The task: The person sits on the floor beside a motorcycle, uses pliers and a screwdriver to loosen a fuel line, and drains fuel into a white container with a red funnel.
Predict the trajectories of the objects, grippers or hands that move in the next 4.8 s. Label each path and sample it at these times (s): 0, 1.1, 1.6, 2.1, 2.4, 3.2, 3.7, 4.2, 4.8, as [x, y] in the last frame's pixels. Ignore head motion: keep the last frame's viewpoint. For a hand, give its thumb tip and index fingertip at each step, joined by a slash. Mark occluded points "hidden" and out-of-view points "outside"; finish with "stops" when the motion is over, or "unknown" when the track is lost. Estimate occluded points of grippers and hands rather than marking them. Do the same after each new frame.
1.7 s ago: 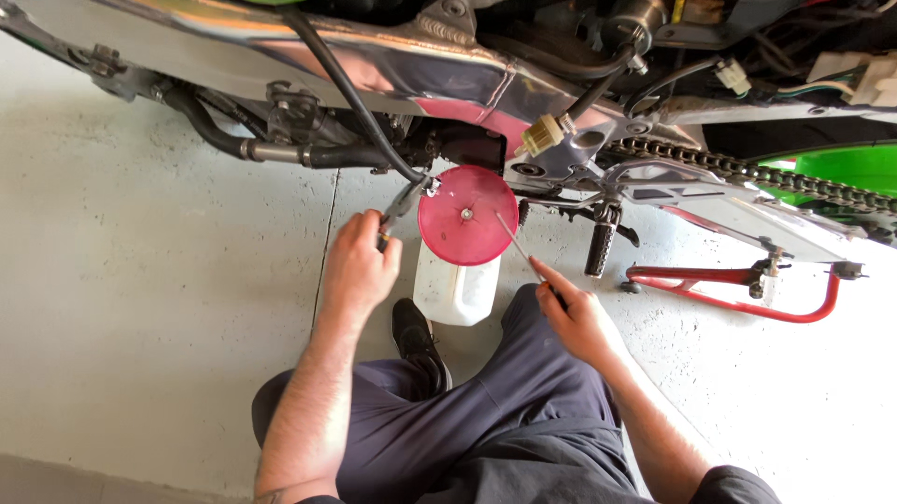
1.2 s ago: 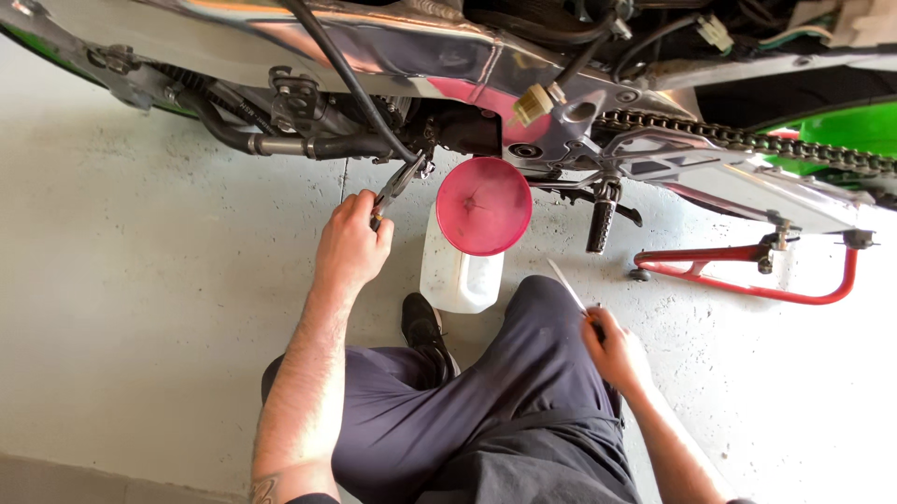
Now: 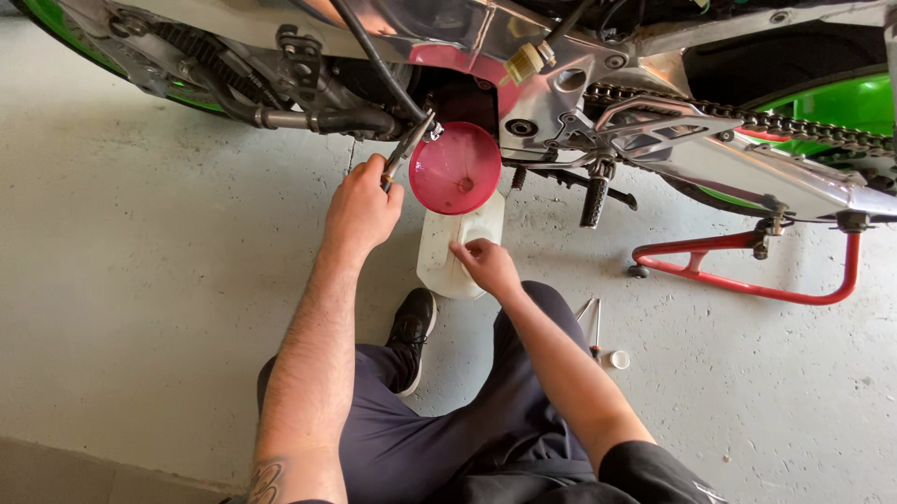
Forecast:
red funnel: [455, 168] [444, 141] [451, 133] [450, 131] [456, 131] [468, 133] stops
white plastic jug: [455, 249] [462, 257] [464, 258] stops
needle-nose pliers: [402, 151] [402, 145] [411, 137] stops
left hand: [389, 189]/[385, 182] [385, 186]/[378, 178] [392, 178]/[383, 165] [394, 175]/[385, 157] [391, 178]/[383, 160] [388, 176]/[382, 154] [387, 177]/[380, 155] [388, 176]/[382, 150] [388, 178]/[375, 152]
right hand: [451, 244]/[468, 250] [454, 248]/[476, 269] [459, 239]/[482, 262] [463, 237]/[477, 256] [468, 238]/[477, 253] [473, 241]/[478, 250] stops

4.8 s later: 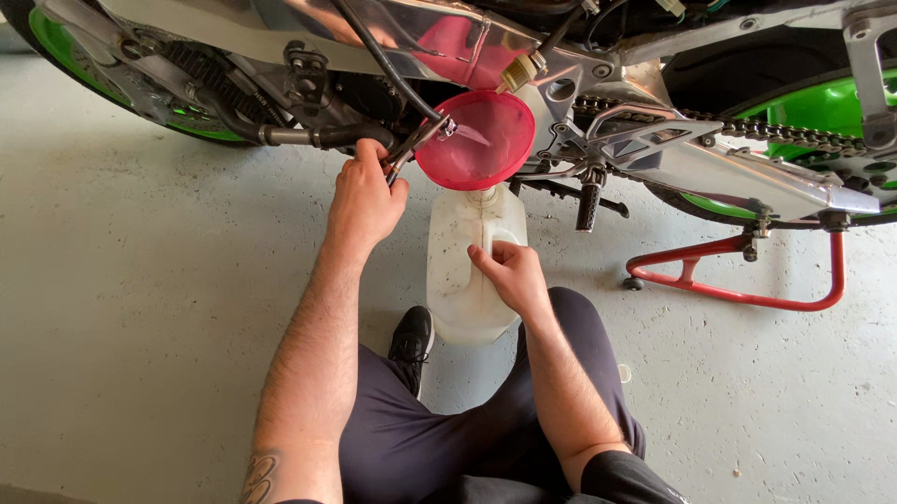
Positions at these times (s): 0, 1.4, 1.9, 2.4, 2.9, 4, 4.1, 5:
left hand: [396, 186]/[383, 161] [393, 179]/[385, 192] [390, 180]/[384, 191] [392, 179]/[385, 189] stops
right hand: [476, 252]/[481, 263] [471, 252]/[464, 255] [471, 254]/[467, 252] [471, 255]/[469, 256] [470, 258]/[466, 256] [469, 257]/[468, 260] stops

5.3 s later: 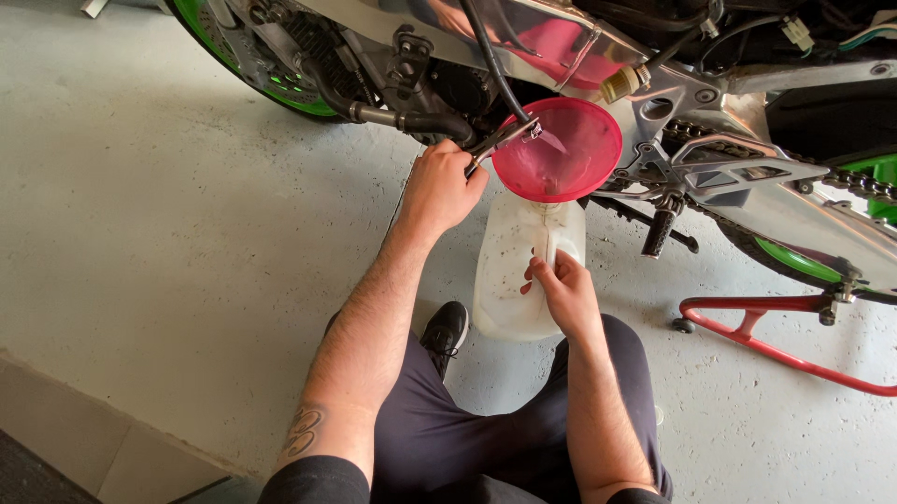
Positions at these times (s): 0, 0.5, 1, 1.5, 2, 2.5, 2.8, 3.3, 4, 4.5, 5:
black rubber fuel hose: [491, 60] [487, 51] [490, 57] [488, 57] [487, 55] [484, 53] [484, 53] [487, 54] [487, 57] [485, 35] [484, 36]

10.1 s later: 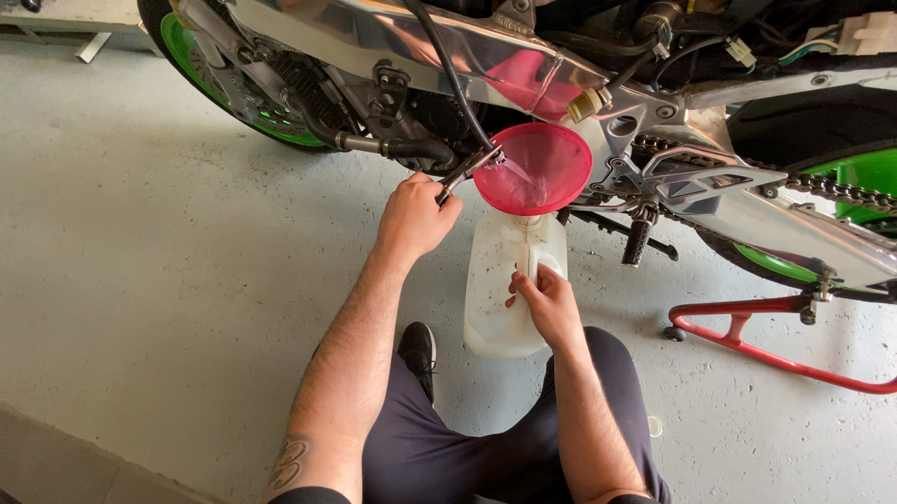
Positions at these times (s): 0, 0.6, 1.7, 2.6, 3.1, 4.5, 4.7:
red funnel: [533, 169] [534, 168] [549, 172] [530, 159] [533, 168] [527, 187] [522, 177]
white plastic jug: [514, 283] [512, 283] [515, 276] [527, 277] [540, 279] [544, 279] [540, 264]
needle-nose pliers: [467, 172] [464, 173] [468, 187] [468, 186] [466, 192] [471, 174] [470, 171]
left hand: [450, 203]/[439, 216] [448, 204]/[438, 219] [451, 215]/[441, 227] [448, 214]/[441, 224] [451, 214]/[441, 223] [467, 188]/[444, 201] [465, 185]/[435, 202]
right hand: [515, 276]/[514, 284] [516, 274]/[515, 283] [541, 276]/[540, 283] [551, 257]/[549, 267] [567, 261]/[564, 269] [563, 268]/[555, 271] [553, 252]/[563, 276]

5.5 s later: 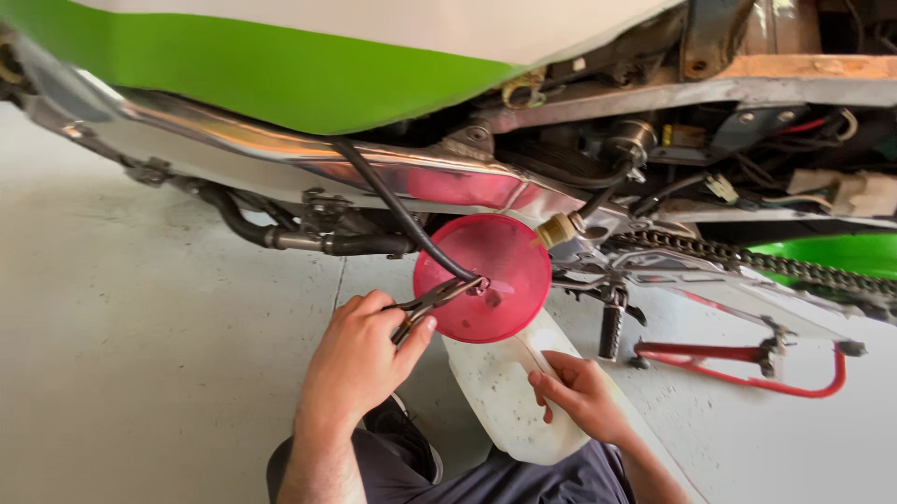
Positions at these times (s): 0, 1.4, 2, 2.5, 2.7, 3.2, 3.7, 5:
red funnel: [482, 279] [481, 275] [481, 274] [460, 281] [463, 282] [462, 282] [463, 282] [481, 273]
needle-nose pliers: [432, 300] [429, 298] [433, 297] [420, 299] [417, 297] [414, 295] [412, 295] [432, 296]
black rubber fuel hose: [398, 211] [401, 204] [403, 205] [380, 214] [370, 207] [367, 206] [364, 203] [405, 206]
left hand: [430, 323]/[400, 346] [430, 318]/[405, 334] [434, 316]/[408, 334] [414, 324]/[399, 331] [407, 322]/[392, 333] [407, 321]/[389, 330] [405, 320]/[387, 331] [431, 318]/[402, 335]

